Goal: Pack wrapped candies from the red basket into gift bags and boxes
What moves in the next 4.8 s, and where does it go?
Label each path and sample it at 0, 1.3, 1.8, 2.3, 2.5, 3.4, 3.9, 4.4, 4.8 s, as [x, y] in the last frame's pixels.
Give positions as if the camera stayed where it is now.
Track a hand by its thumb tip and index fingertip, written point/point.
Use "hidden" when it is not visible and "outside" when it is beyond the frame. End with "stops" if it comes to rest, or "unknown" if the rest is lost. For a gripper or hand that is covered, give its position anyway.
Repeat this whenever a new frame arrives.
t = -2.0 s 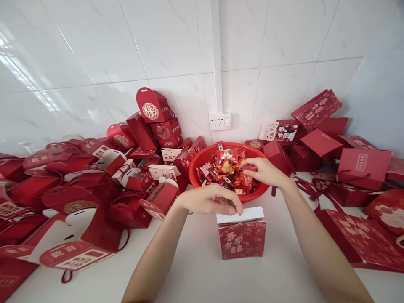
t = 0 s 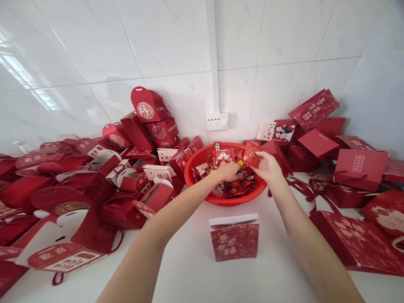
handful of red wrapped candies: [252, 154] [242, 160] [241, 161] [240, 162] [240, 160] [244, 161] [245, 161] [246, 162] [246, 165]
left hand: [241, 176]/[240, 174] [229, 158]/[231, 152] [231, 161]/[230, 155] [232, 162]/[227, 155] [231, 160]/[229, 154] [225, 156]/[225, 156] [231, 158]/[229, 157] [217, 153]/[221, 153] [218, 175]/[222, 171]
right hand: [253, 153]/[255, 150] [237, 165]/[240, 153] [236, 167]/[239, 154] [235, 171]/[237, 155] [236, 168]/[238, 154] unknown

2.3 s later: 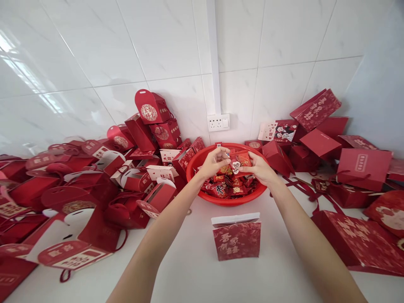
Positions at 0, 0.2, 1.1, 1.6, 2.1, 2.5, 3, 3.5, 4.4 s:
left hand: [233, 162]/[229, 155] [233, 160]/[230, 154] [226, 156]/[227, 156] [233, 158]/[230, 157] [219, 154]/[223, 153] [219, 176]/[224, 171] [226, 177]/[222, 173] unknown

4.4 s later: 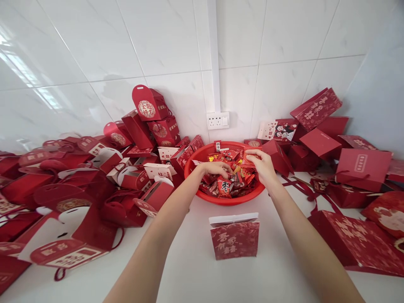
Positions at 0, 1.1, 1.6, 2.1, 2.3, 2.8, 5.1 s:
left hand: [226, 179]/[232, 176] [225, 151]/[223, 151] [214, 150]/[217, 151] [209, 159]/[211, 153] [213, 159]/[212, 154] [209, 151]/[211, 148] [218, 171]/[223, 169]
right hand: [246, 156]/[245, 153] [245, 156]/[244, 153] [246, 157]/[245, 147] [246, 158]/[253, 140] [245, 158]/[249, 148] [246, 158]/[248, 152] [246, 156]/[248, 152]

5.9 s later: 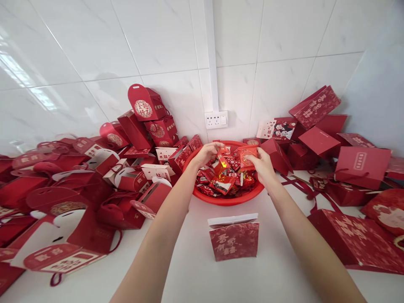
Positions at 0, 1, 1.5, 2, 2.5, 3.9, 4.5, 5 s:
left hand: [217, 151]/[222, 147] [221, 158]/[224, 154] [229, 155]/[229, 147] [227, 150]/[228, 149] [225, 167]/[223, 163] [223, 154]/[222, 148] [222, 148]/[223, 146] [223, 154]/[224, 152]

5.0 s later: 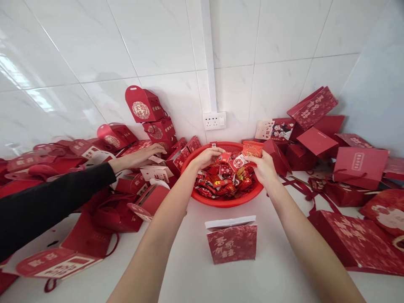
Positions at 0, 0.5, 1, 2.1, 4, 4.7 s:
small red floral gift bag: [232, 242] [232, 242] [232, 242] [232, 242] hidden [238, 234]
handful of red wrapped candies: [249, 154] [249, 154] [249, 154] [251, 146] [248, 194] [247, 190]
right hand: [243, 157]/[249, 150] [244, 156]/[249, 150] [244, 157]/[249, 149] [246, 147]/[248, 141] [246, 195]/[241, 198] [238, 196]/[237, 203]

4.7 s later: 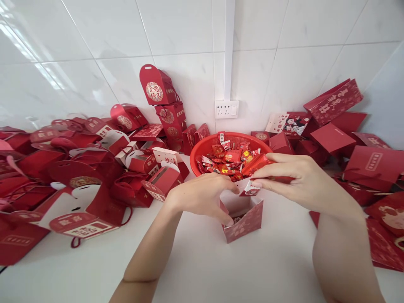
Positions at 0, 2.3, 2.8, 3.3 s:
small red floral gift bag: [243, 218] [243, 212] [243, 208] [246, 204]
handful of red wrapped candies: [262, 175] [243, 211] [238, 208] hidden
left hand: [230, 223]/[242, 198] [239, 222]/[249, 207] [233, 214]/[256, 203] [233, 190]/[247, 177]
right hand: [252, 180]/[250, 187] [252, 205]/[241, 218] [262, 202]/[245, 190] [251, 183]/[251, 174]

